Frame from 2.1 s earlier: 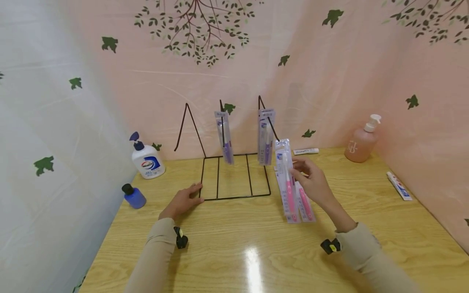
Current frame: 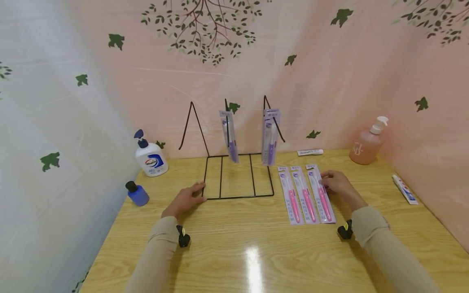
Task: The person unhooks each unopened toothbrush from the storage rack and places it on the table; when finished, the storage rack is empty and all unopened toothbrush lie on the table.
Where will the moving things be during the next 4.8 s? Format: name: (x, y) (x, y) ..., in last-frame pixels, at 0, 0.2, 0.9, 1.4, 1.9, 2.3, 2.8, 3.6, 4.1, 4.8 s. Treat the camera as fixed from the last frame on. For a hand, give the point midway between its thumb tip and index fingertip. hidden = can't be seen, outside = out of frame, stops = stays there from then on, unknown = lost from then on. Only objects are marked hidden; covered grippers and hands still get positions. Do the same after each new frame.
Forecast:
packaged purple toothbrush: (230, 137) (230, 137) (230, 137) (230, 137) (230, 137) (230, 137) (230, 137) (229, 137) (229, 138) (232, 147)
right hand: (320, 179) (320, 179) (323, 178) (307, 166) (279, 164) (258, 162) (243, 149) (233, 135) (232, 134) (235, 138)

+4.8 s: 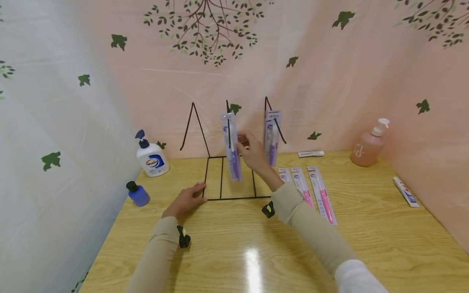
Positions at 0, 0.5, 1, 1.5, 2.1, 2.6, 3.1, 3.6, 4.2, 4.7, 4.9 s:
packaged purple toothbrush: (232, 147) (234, 153) (236, 160) (237, 166) (239, 173) (241, 178) (247, 178) (271, 179) (308, 185) (340, 185) (349, 188)
right hand: (235, 139) (238, 143) (238, 149) (240, 155) (241, 162) (242, 166) (250, 167) (275, 169) (312, 172) (344, 171) (353, 173)

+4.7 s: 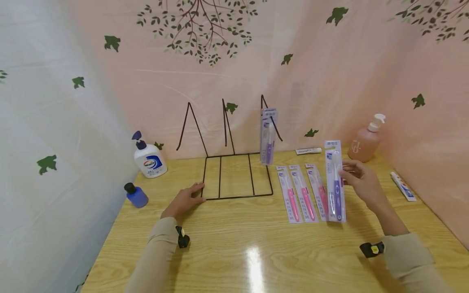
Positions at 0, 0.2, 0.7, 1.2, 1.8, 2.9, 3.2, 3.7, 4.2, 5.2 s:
packaged purple toothbrush: (336, 181) (344, 184) (342, 192) (336, 194) (335, 196) (330, 189) stops
packaged purple toothbrush: (268, 141) (268, 141) (268, 141) (268, 141) (268, 141) (268, 141) (268, 141) (266, 142) (270, 149) (274, 158)
right hand: (341, 167) (349, 169) (345, 176) (335, 180) (338, 181) (285, 142) (277, 136) (274, 135) (277, 139) (281, 148)

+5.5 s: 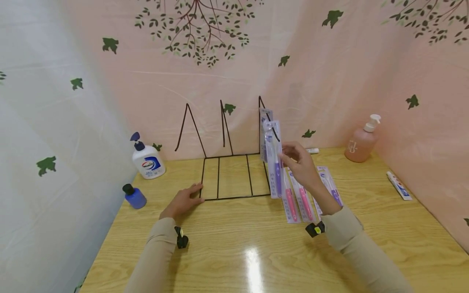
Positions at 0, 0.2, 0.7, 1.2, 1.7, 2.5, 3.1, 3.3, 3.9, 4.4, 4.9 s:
packaged purple toothbrush: (274, 160) (276, 163) (280, 170) (282, 174) (301, 172) (351, 180) (357, 191) (354, 194) (352, 197) stops
right hand: (280, 150) (282, 153) (286, 160) (288, 164) (308, 163) (355, 168) (358, 176) (354, 180) (350, 183) (354, 184) (351, 175)

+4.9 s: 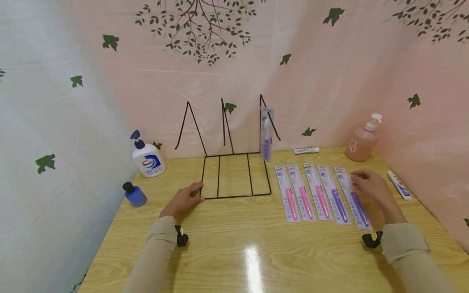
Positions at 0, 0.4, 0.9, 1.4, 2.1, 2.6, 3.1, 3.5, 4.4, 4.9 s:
packaged purple toothbrush: (267, 135) (267, 135) (267, 135) (267, 136) (269, 146) (274, 155) (279, 165) (283, 171) (319, 176) (365, 183)
right hand: (351, 174) (324, 152) (284, 136) (271, 133) (275, 137) (280, 146) (284, 155) (288, 160) (325, 165) (370, 169)

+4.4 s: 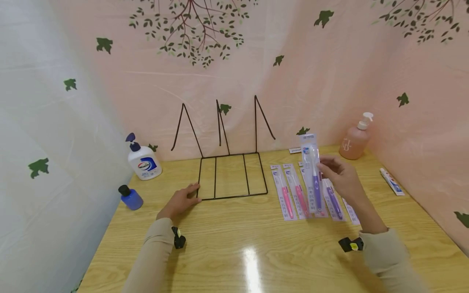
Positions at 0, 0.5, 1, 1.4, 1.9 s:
packaged purple toothbrush: (313, 174) (358, 180) (370, 191) (367, 195) (366, 197)
right hand: (319, 163) (362, 166) (369, 176) (365, 180) (364, 183)

